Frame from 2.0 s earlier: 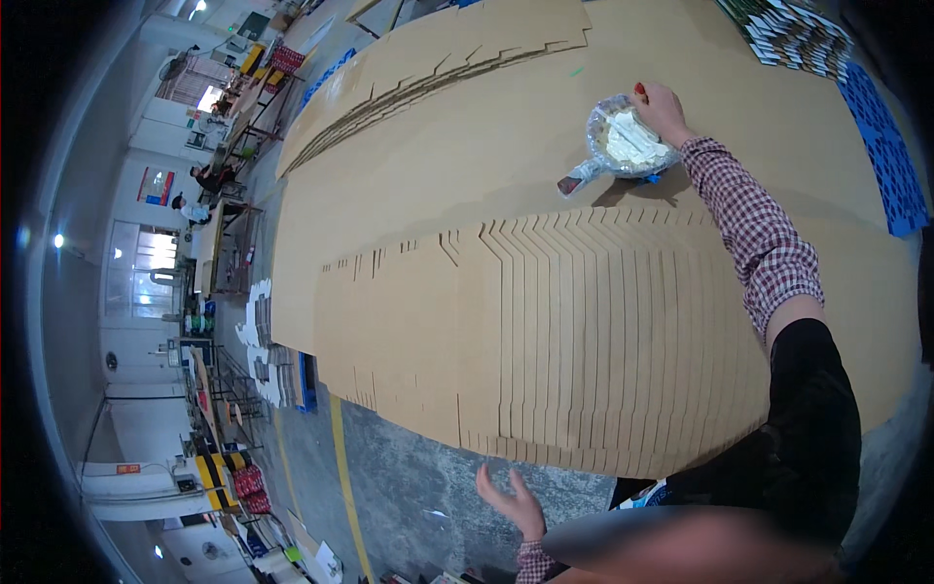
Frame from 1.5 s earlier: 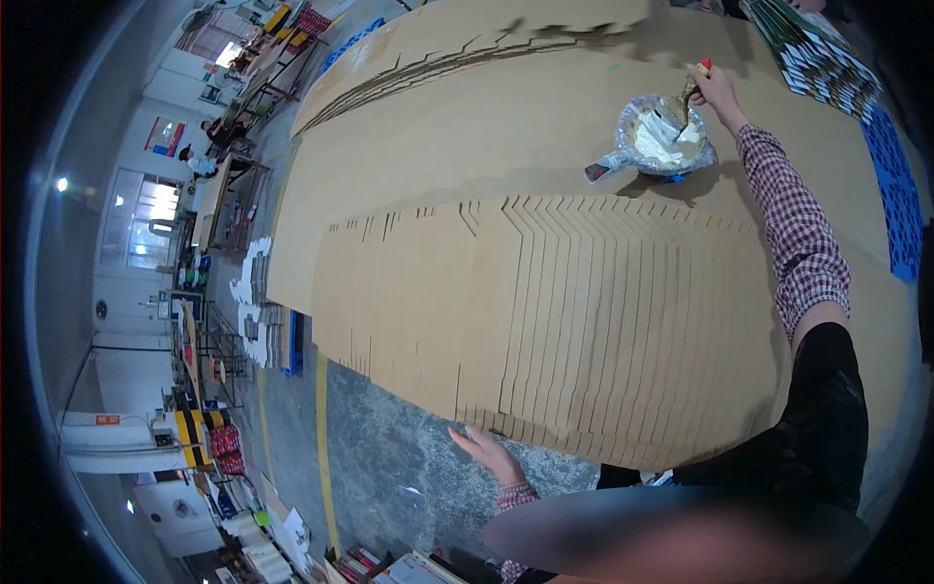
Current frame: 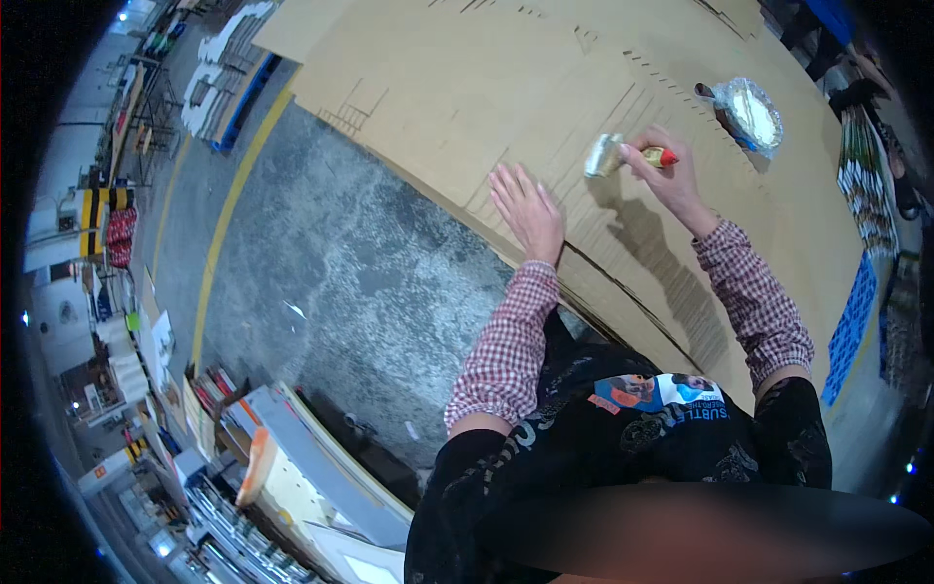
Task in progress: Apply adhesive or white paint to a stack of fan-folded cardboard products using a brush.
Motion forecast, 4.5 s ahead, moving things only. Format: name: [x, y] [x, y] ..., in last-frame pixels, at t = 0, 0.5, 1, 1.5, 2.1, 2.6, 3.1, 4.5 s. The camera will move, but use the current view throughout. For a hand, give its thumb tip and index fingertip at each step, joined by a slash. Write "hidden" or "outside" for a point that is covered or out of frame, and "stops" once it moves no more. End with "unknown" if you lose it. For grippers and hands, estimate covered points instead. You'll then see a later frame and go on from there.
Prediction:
paintbrush with red-tipped handle: [625, 155] [638, 118] [702, 185] [633, 160] [619, 180] [672, 218] [593, 154] [635, 112]
left hand: [540, 187]/[515, 166] [531, 183]/[507, 163] [521, 191]/[496, 171] [528, 190]/[502, 169] [535, 186]/[510, 166] unknown
right hand: [624, 153]/[634, 159] [654, 106]/[660, 119] [711, 161]/[717, 177] [633, 139]/[650, 154] [620, 174]/[636, 178] [663, 201]/[678, 205] [593, 152]/[610, 157] [642, 88]/[649, 102]

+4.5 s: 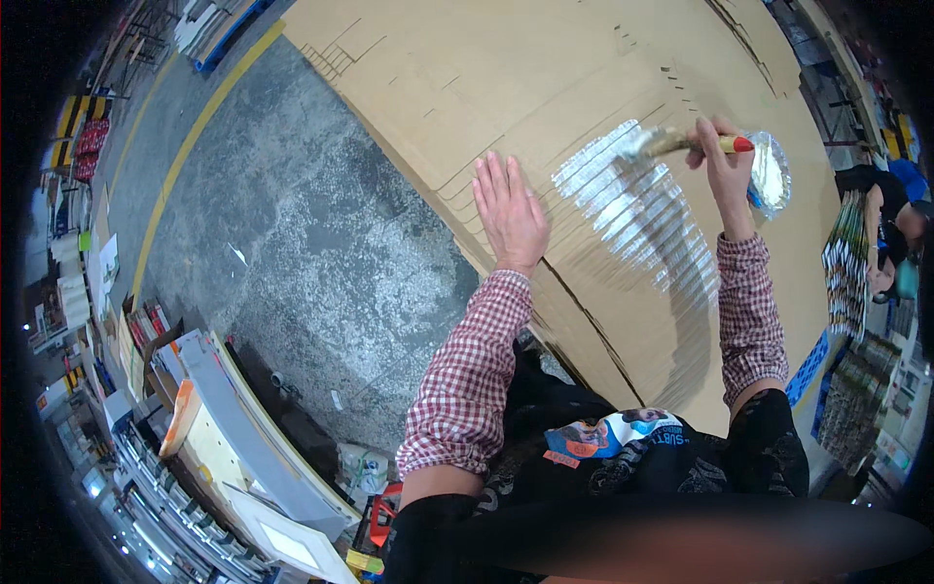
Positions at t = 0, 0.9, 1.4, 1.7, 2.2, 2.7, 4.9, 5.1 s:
paintbrush with red-tipped handle: [677, 143] [696, 109] [712, 161] [695, 179] [745, 202] [698, 117] [729, 206] [718, 245]
right hand: [697, 122]/[696, 138] [720, 91]/[713, 109] [724, 121]/[722, 144] [694, 148]/[701, 169] [778, 198]/[765, 196] [721, 108]/[711, 113] [755, 189]/[742, 201] [737, 215]/[728, 232]

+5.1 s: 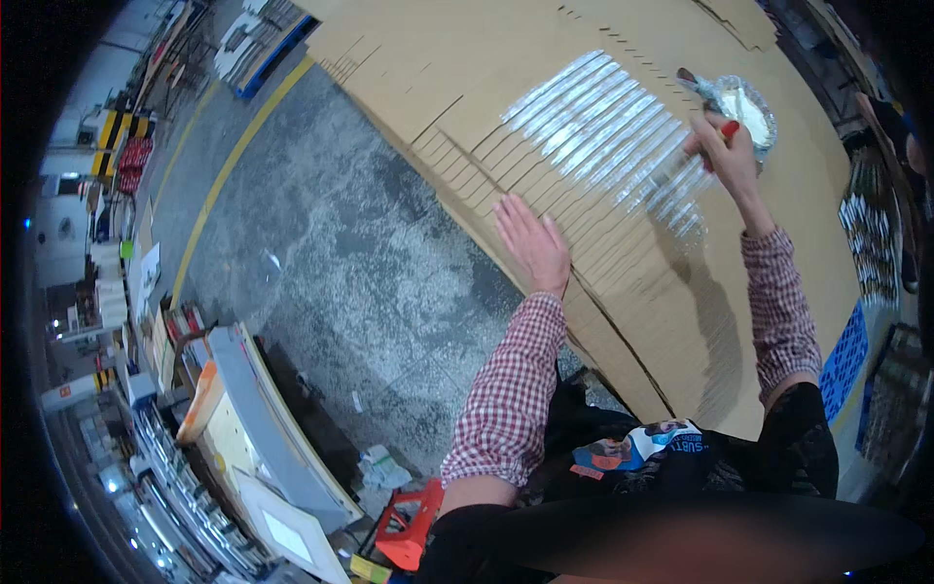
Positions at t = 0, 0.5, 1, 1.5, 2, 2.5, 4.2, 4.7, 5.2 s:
paintbrush with red-tipped handle: [686, 158] [628, 175] [643, 183] [665, 204] [682, 245] [720, 247] [598, 90] [682, 146] [816, 217]
right hand: [693, 119]/[694, 144] [622, 150]/[634, 169] [652, 176]/[652, 187] [688, 193]/[681, 204] [693, 229]/[691, 240] [712, 200]/[721, 224] [607, 50]/[605, 66] [680, 102]/[681, 122] [852, 230]/[839, 229]

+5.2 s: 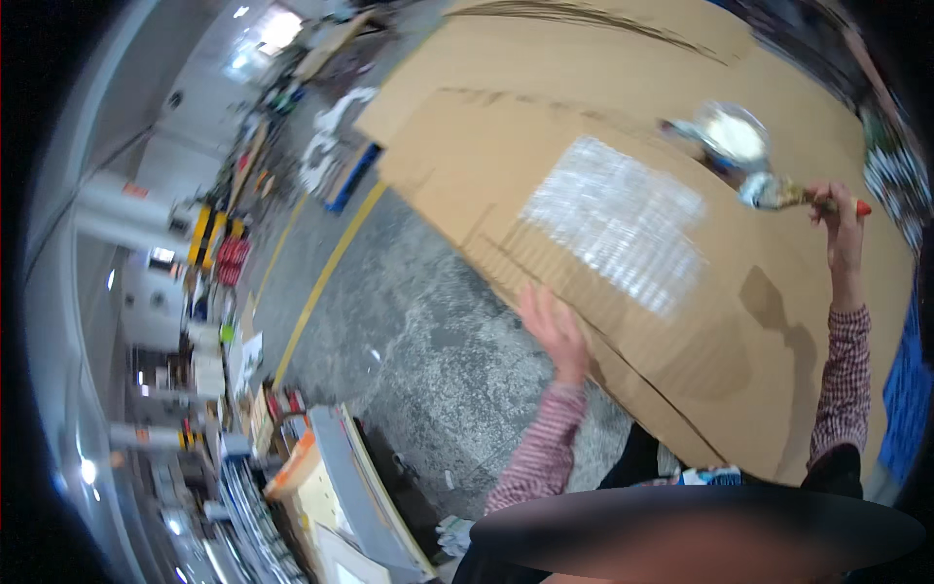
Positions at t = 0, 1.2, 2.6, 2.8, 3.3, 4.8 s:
paintbrush with red-tipped handle: [797, 197] [884, 403] [891, 304] [889, 311] [905, 299] [770, 300]
plastic-lined glue pot with handle: [733, 137] [785, 184] [879, 305] stops
left hand: [564, 306]/[547, 287] [739, 180]/[738, 174] [573, 379]/[544, 372] [566, 365]/[536, 361] [605, 336]/[575, 330] [646, 339]/[614, 326]
right hand: [836, 187]/[824, 195] [890, 432]/[890, 422] [906, 291]/[902, 295] [905, 295]/[901, 300] [924, 301]/[918, 296] [773, 275]/[780, 289]

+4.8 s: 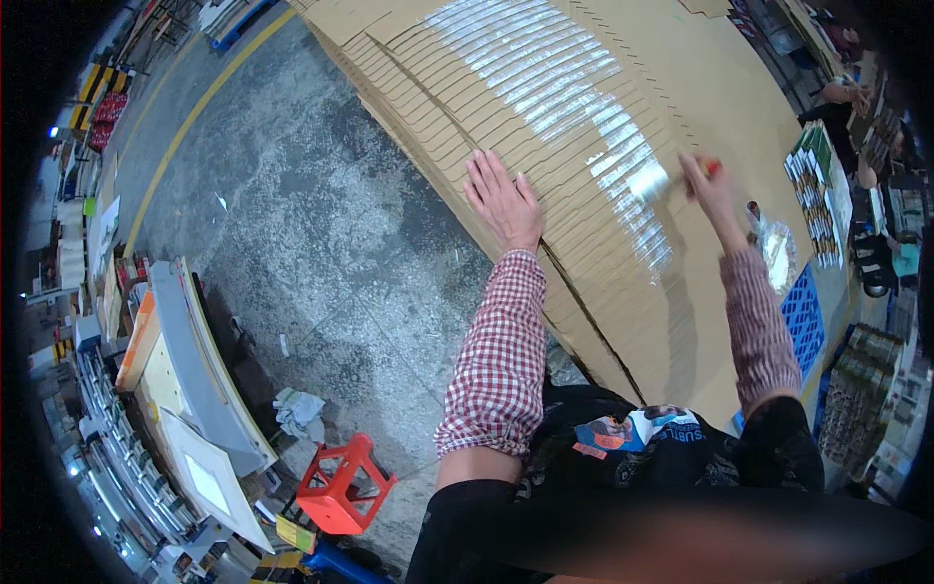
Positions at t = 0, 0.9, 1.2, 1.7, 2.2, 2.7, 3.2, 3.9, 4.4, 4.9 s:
paintbrush with red-tipped handle: [671, 178] [622, 110] [633, 162] [600, 138] [627, 181] [648, 214] [679, 211] [625, 147] [666, 119] [709, 176]
right hand: [681, 154]/[684, 174] [634, 94]/[638, 116] [624, 123]/[637, 144] [589, 111]/[606, 125] [625, 164]/[637, 173] [647, 207]/[658, 212] [686, 191]/[686, 202] [624, 101]/[635, 125] [672, 76]/[677, 104] [721, 134]/[717, 152]

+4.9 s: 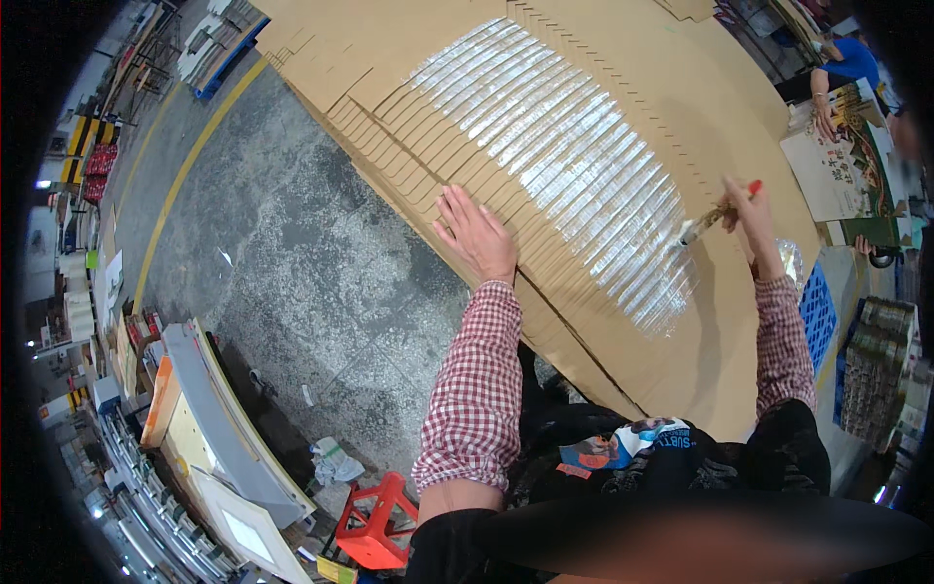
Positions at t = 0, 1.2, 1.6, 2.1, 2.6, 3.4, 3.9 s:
paintbrush with red-tipped handle: [715, 216] [701, 183] [705, 197] [727, 236] [739, 292] [623, 83] [659, 121]
right hand: [726, 172]/[722, 188] [717, 162]/[709, 178] [727, 187]/[718, 200] [748, 225]/[737, 237] [756, 279]/[747, 289] [638, 64]/[634, 74] [669, 86]/[670, 100]

